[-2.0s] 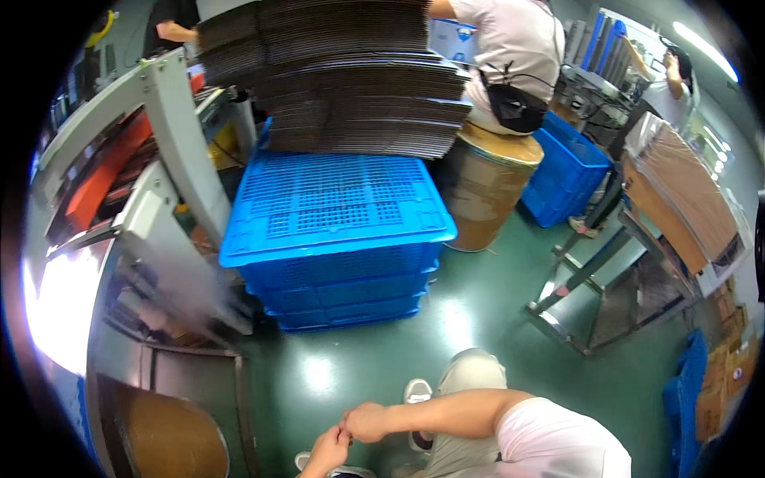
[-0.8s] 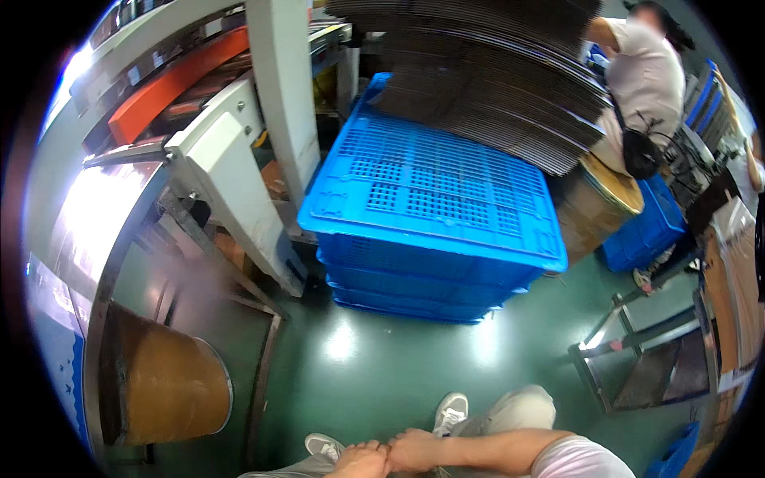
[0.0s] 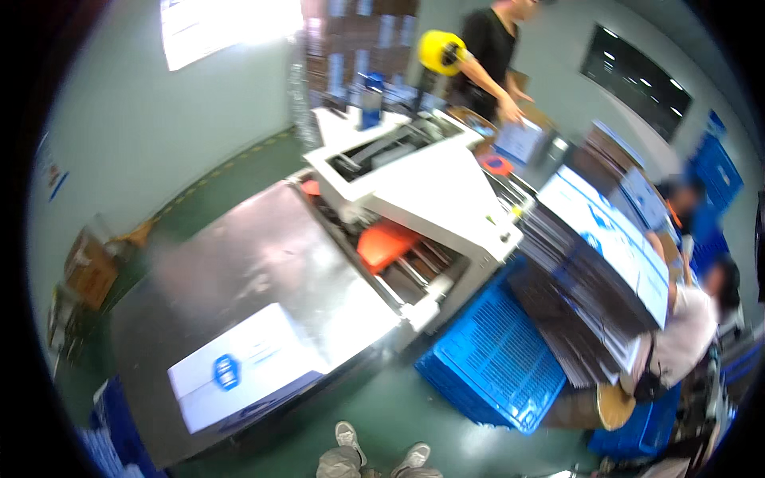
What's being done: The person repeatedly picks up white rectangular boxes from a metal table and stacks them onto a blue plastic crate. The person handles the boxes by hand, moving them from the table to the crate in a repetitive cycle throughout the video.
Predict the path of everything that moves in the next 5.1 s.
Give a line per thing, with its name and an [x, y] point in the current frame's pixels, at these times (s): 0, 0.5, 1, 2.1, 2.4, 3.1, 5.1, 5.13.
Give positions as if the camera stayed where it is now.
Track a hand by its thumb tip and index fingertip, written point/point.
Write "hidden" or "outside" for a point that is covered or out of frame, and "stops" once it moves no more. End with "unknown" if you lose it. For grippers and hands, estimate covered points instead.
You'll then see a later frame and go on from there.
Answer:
white carton with blue logo: [245, 368] [245, 368] [247, 368] [171, 399] [156, 402] [163, 420] [145, 419] [143, 419]
white carton with blue logo: [519, 140] [519, 140] [519, 140] [519, 140] [519, 140] [519, 140] [140, 393] [142, 393]
left hand: [369, 469]/[366, 470] outside outside [173, 451]/[180, 453] [162, 448]/[164, 447] [154, 443]/[137, 440] [164, 450]/[141, 430] [170, 457]/[148, 433]
right hand: [397, 476]/[402, 476] [410, 413]/[418, 407] [337, 344]/[343, 343] [191, 414]/[192, 405] [180, 434]/[198, 424] [221, 346]/[227, 328] [164, 383]/[177, 368] [168, 379]/[180, 363]

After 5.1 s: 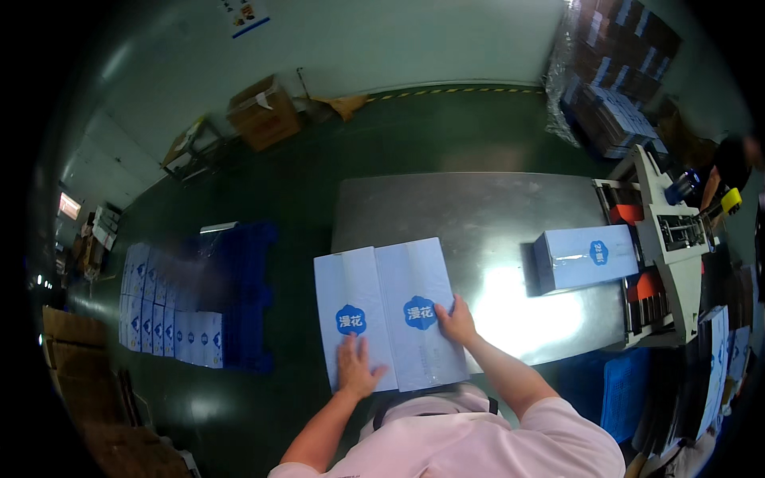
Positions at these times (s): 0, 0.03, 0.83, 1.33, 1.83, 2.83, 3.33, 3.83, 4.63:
white carton with blue logo: [351, 319] [350, 319] [342, 324] [345, 323] [343, 321] [347, 322] [362, 331] [346, 334] [249, 394]
white carton with blue logo: [420, 313] [420, 313] [416, 310] [416, 310] [416, 310] [416, 310] [427, 316] [407, 322] [291, 373]
white carton with blue logo: [586, 256] [586, 256] [583, 259] [564, 299] [495, 293] [487, 294] [491, 299] [471, 307] [335, 349]
left hand: [385, 367]/[361, 338] [393, 376]/[372, 344] [404, 392]/[388, 358] [406, 391]/[391, 357] [404, 391]/[390, 356] [405, 382]/[391, 350] [324, 333]/[334, 338] [312, 331]/[330, 335] unknown
right hand: [437, 305]/[456, 293] [445, 302]/[462, 290] [527, 276]/[534, 250] [582, 299]/[592, 305] [504, 289]/[522, 285] [498, 291]/[517, 286] [517, 280]/[506, 285] [501, 289]/[490, 296] [338, 330]/[339, 335]

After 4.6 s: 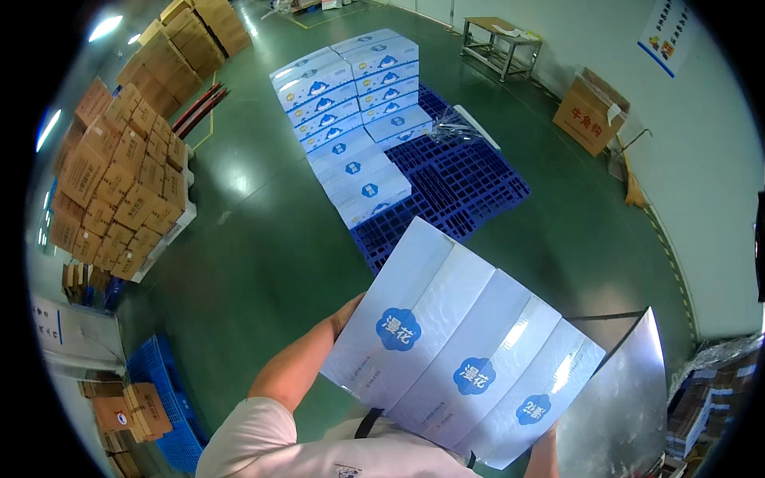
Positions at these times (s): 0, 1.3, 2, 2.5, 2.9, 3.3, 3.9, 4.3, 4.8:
white carton with blue logo: [397, 326] [321, 147] [343, 142] stops
white carton with blue logo: [473, 372] [343, 170] [359, 161] [356, 162] stops
white carton with blue logo: [535, 406] [369, 202] [375, 202] [371, 197] stops
right hand: [556, 401]/[544, 397] [388, 222]/[379, 216] [374, 203]/[384, 217] [369, 200]/[379, 209] [365, 200]/[378, 211] [361, 203]/[372, 219] [299, 278]/[304, 289] [299, 289]/[301, 296] [328, 360]/[331, 362]

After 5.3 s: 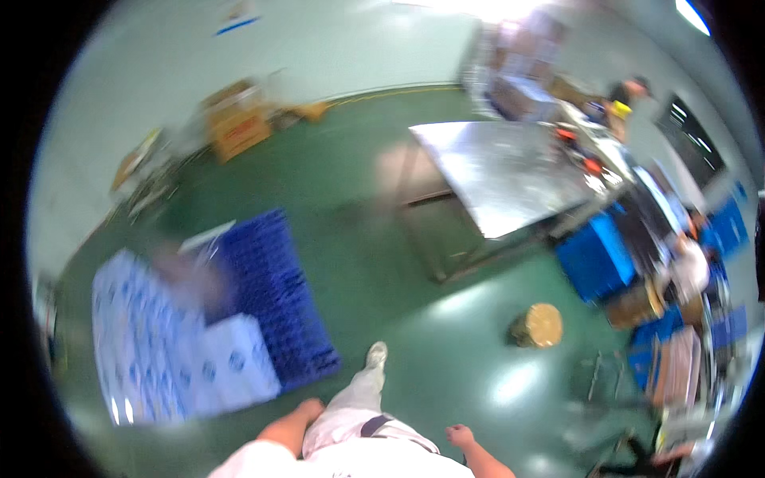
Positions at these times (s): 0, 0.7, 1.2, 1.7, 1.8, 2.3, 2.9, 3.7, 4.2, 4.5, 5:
white carton with blue logo: hidden [590, 145] [590, 145] [590, 145] [590, 145] [589, 132] [578, 143] [547, 181] [541, 173] [527, 182] [520, 188]
left hand: [326, 407]/[321, 408] [413, 270]/[408, 270] [431, 290]/[422, 289] [475, 234]/[459, 237] [476, 232]/[460, 240] [479, 232]/[464, 236] [509, 242]/[494, 247] [509, 225]/[497, 237] [504, 237]/[500, 250] [500, 244]/[493, 261] [497, 243]/[487, 260]
right hand: [448, 429]/[450, 430] [457, 397]/[453, 403] [527, 341]/[525, 346] [535, 288]/[533, 293] [538, 281]/[536, 285] [553, 174]/[556, 168] [551, 185]/[555, 170] [552, 193]/[556, 189] [536, 195]/[533, 198] [537, 181]/[537, 174] [553, 175]/[557, 162]

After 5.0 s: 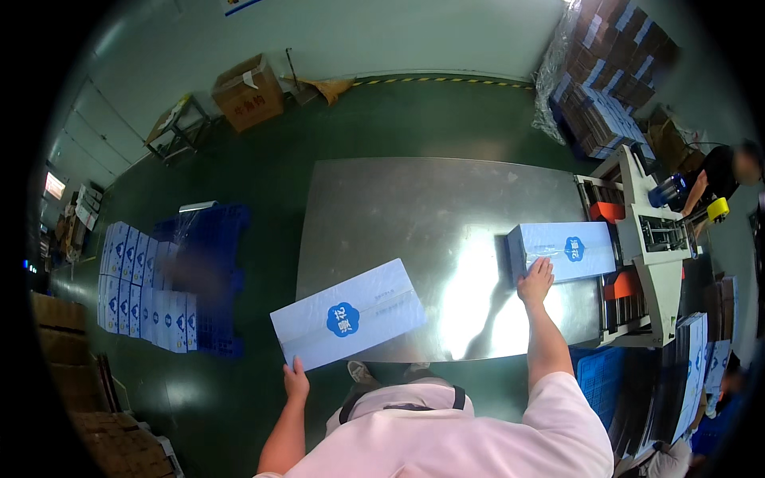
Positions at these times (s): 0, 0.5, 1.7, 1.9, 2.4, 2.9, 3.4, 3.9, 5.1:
white carton with blue logo: [345, 315] [384, 293] [412, 280] [398, 293] [323, 306] [322, 304] [239, 312] [194, 328] [194, 323]
white carton with blue logo: [562, 251] [511, 307] [499, 299] [479, 305] [355, 317] [318, 306] [205, 307] [161, 311] [190, 318]
left hand: [296, 359]/[289, 365] [354, 357]/[345, 365] [374, 334]/[351, 309] [372, 350]/[343, 327] [291, 327]/[297, 336] [291, 299]/[317, 305] [231, 312]/[245, 309] [179, 331]/[185, 327] [227, 395]/[232, 399]
right hand: [520, 279]/[541, 260] [481, 374]/[479, 352] [492, 303]/[499, 291] [484, 307]/[489, 292] [429, 299]/[422, 293] [425, 300]/[412, 301] [316, 304]/[312, 306] [239, 318]/[237, 321] [227, 334]/[236, 330]

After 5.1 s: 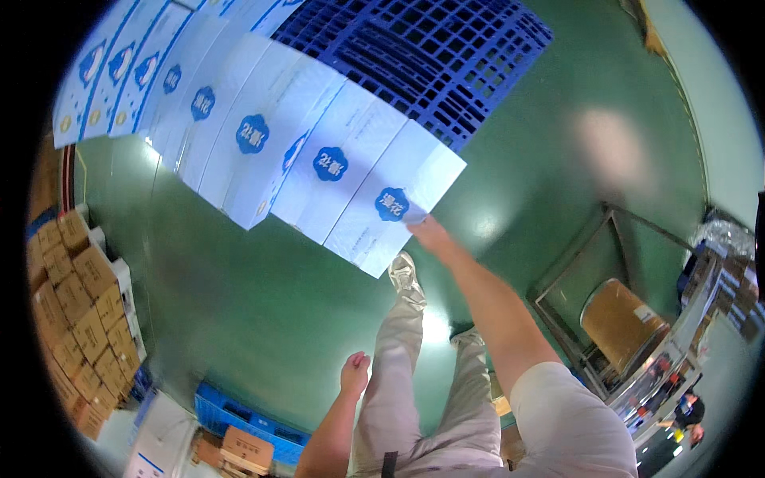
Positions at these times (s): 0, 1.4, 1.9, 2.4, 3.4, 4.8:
left hand: [370, 355]/[364, 351] [488, 354]/[477, 342] [543, 269]/[533, 265] [559, 338]/[551, 323] [598, 359]/[585, 345] [599, 400]/[588, 396]
right hand: [411, 227]/[422, 219] [559, 393]/[554, 389] [545, 405]/[539, 399] [508, 413]/[499, 410] [523, 427]/[514, 425] [647, 393]/[660, 386]

